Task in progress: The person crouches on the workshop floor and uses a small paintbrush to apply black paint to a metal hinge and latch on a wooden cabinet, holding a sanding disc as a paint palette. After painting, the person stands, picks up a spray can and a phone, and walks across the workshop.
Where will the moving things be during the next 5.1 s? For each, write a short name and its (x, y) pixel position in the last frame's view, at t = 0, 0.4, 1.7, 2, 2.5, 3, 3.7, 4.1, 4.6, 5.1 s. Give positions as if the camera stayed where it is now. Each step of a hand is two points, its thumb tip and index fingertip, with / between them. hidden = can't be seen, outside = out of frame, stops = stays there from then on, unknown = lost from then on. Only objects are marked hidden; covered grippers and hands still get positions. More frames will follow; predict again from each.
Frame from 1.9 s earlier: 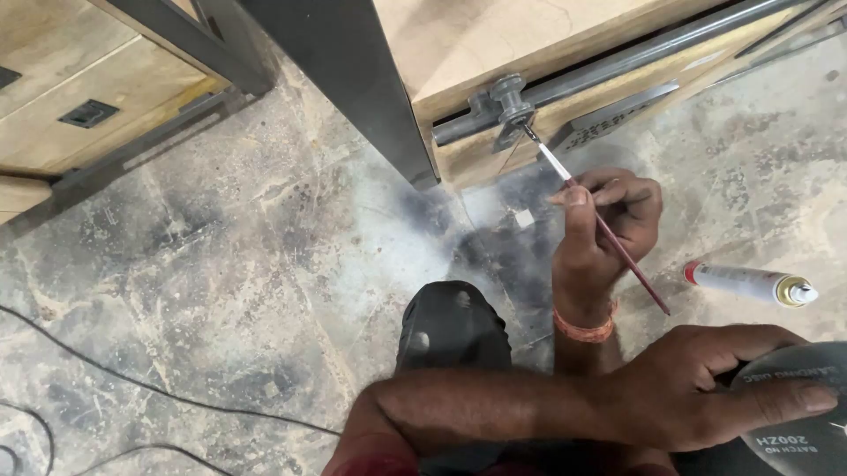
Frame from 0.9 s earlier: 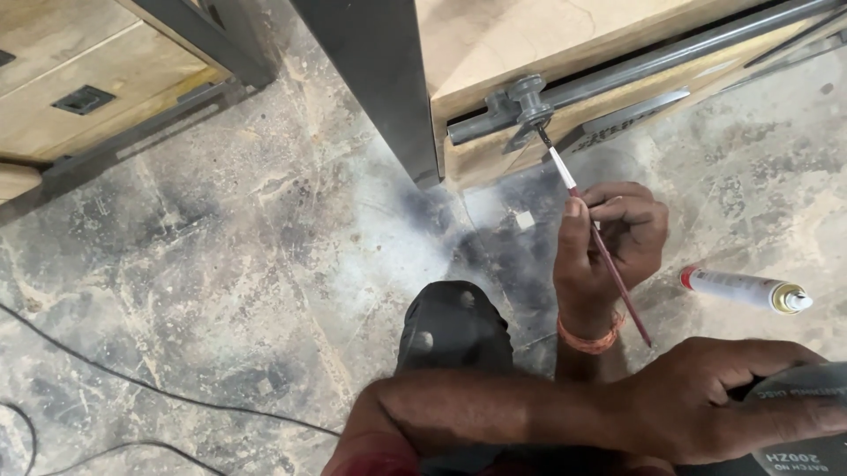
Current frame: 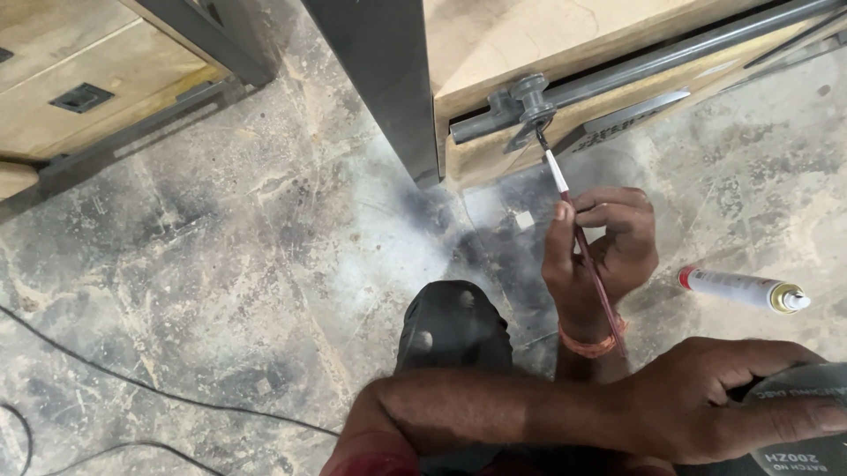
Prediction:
small paintbrush with maroon handle: (581, 238) (575, 238) (581, 238) (581, 235) (583, 237) (582, 237) (621, 252) (569, 263) (554, 247) (550, 247)
black sanding disc with paint: (810, 428) (811, 430) (809, 432) (810, 431) (809, 432) (810, 432) (813, 430) (813, 461) (809, 449) (804, 454)
left hand: (801, 416)/(801, 410) (805, 418)/(799, 422) (802, 419)/(802, 419) (801, 418)/(798, 417) (805, 422)/(798, 421) (801, 421)/(807, 414) (800, 430)/(800, 431) (804, 475)/(813, 461) (802, 460)/(804, 452) (792, 465)/(799, 447)
right hand: (565, 200)/(590, 214) (557, 196)/(579, 213) (568, 199)/(591, 216) (569, 196)/(590, 210) (571, 194)/(593, 211) (568, 197)/(591, 211) (638, 252)/(619, 213) (557, 228)/(531, 207) (526, 203)/(547, 133) (521, 206)/(543, 132)

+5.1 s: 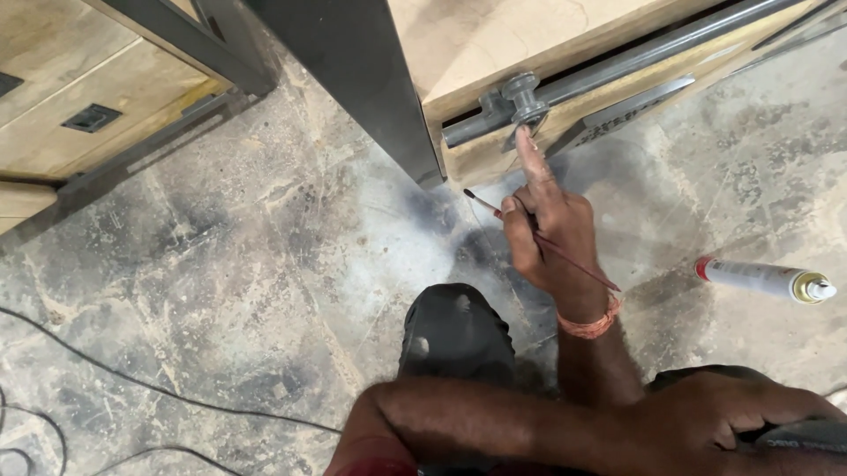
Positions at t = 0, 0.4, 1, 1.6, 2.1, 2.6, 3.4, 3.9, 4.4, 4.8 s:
small paintbrush with maroon handle: (541, 241) (541, 236) (549, 236) (584, 251) (553, 254) (541, 274) (550, 247) (705, 236) (624, 231) (611, 230)
black sanding disc with paint: (810, 443) (804, 439) (801, 438) (792, 429) (798, 432) (800, 436) (800, 438) (806, 451) (799, 447) (798, 447)
left hand: (796, 454)/(806, 436) (793, 448)/(804, 431) (784, 451)/(796, 432) (791, 444)/(794, 440) (792, 448)/(807, 430) (792, 450)/(799, 433) (793, 461)/(799, 453) (803, 469)/(808, 458) (815, 470)/(829, 449) (790, 461)/(808, 427)
right hand: (512, 200)/(528, 126) (511, 197)/(526, 126) (515, 195)/(521, 128) (538, 218)/(515, 186) (531, 217)/(527, 198) (519, 220)/(524, 207) (538, 201)/(538, 201) (778, 238)/(649, 212) (586, 186)/(600, 191) (574, 186)/(591, 193)

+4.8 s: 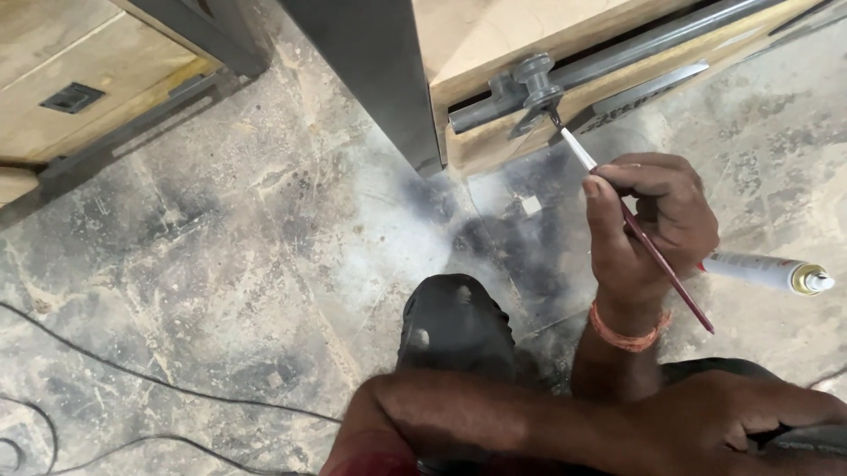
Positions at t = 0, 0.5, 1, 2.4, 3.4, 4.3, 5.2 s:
small paintbrush with maroon handle: (630, 219) (650, 240) (655, 236) (608, 252) (596, 250) (612, 250) outside
black sanding disc with paint: (813, 442) (830, 446) (835, 439) (827, 474) (825, 474) (822, 463) (761, 225)
left hand: (806, 456)/(822, 421) outside (830, 453)/outside outside outside/(845, 464) (799, 475)/(830, 465) (724, 208)/(735, 200)
right hand: (592, 173)/(610, 181) (623, 206)/(635, 199) (603, 172)/(621, 177) (567, 181)/(583, 183) (556, 181)/(569, 183) (563, 185)/(576, 188) outside

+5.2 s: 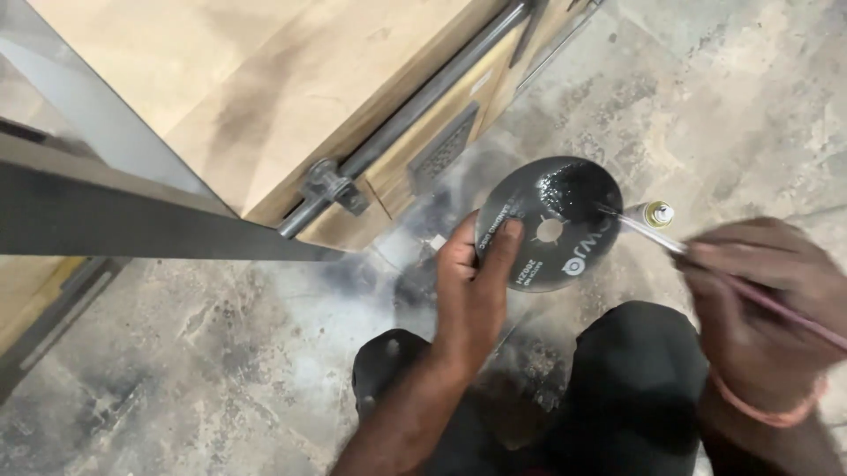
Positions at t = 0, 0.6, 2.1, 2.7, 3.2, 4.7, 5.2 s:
small paintbrush with maroon handle: (728, 278) hidden (451, 252) (451, 255) (452, 254) (436, 264) (436, 267)
black sanding disc with paint: (548, 225) (557, 196) (666, 360) (667, 362) stops
left hand: (514, 225)/(528, 210) (516, 204)/(522, 184) (646, 349)/(652, 350) (647, 352)/(652, 351) (644, 354)/(653, 350) (640, 356)/(648, 351) (639, 355)/(646, 352)
right hand: (713, 243)/(731, 243) (706, 252)/(715, 241) (412, 231)/(427, 225) (410, 233)/(424, 227) (414, 230)/(427, 225) (398, 235)/(410, 233) (397, 236)/(410, 236)

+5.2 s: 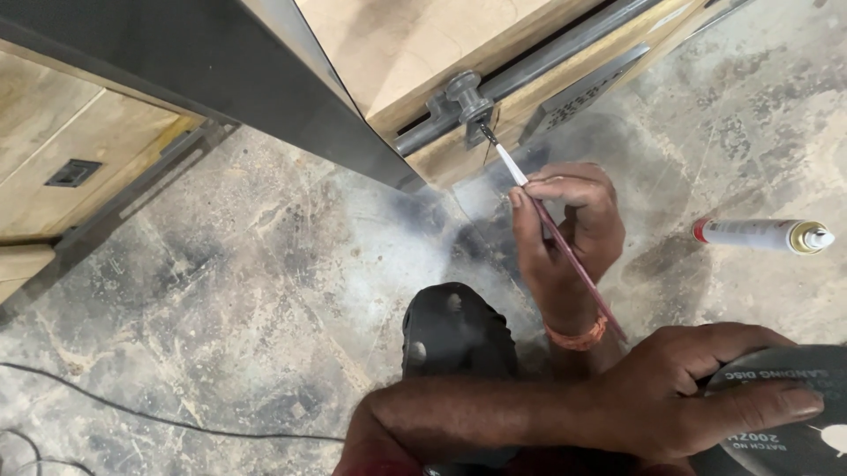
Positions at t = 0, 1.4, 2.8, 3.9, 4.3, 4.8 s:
small paintbrush with maroon handle: (553, 231) outside outside outside outside outside
black sanding disc with paint: (801, 419) (722, 184) (696, 156) (689, 147) (693, 147) outside
left hand: (778, 399)/(777, 396) (684, 171)/(687, 152) (664, 146)/(665, 127) (655, 139)/(658, 124) (660, 138)/(662, 123) outside
right hand: (515, 185)/(536, 188) outside outside outside outside outside

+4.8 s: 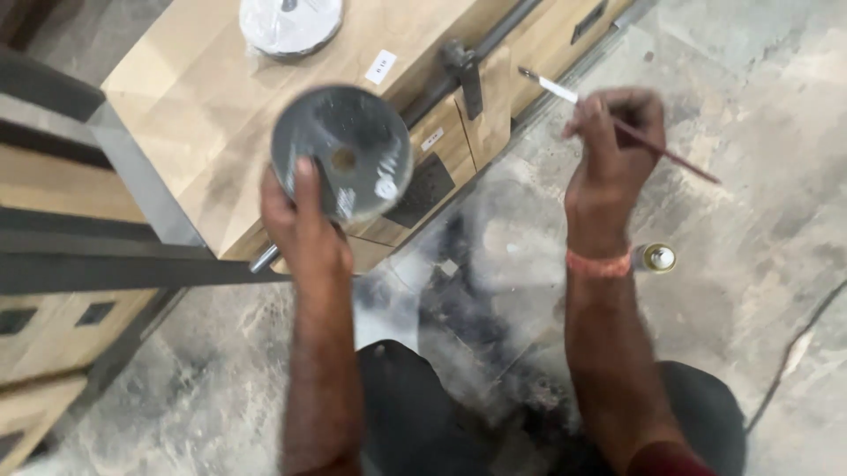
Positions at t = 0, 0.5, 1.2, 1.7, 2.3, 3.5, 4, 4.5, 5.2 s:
small paintbrush with maroon handle: (619, 126) (629, 146) (631, 100) (571, 132) (562, 125) (544, 127) stops
black sanding disc with paint: (341, 155) (311, 73) (309, 80) (300, 79) (292, 71) stops
left hand: (303, 163)/(293, 142) (277, 74)/(276, 73) (275, 69)/(276, 65) (263, 70)/(262, 69) (256, 63)/(259, 64) stops
right hand: (593, 102)/(606, 103) (595, 130)/(606, 131) (596, 77)/(608, 77) (545, 111)/(552, 115) (526, 100)/(539, 102) (509, 101)/(524, 98) stops

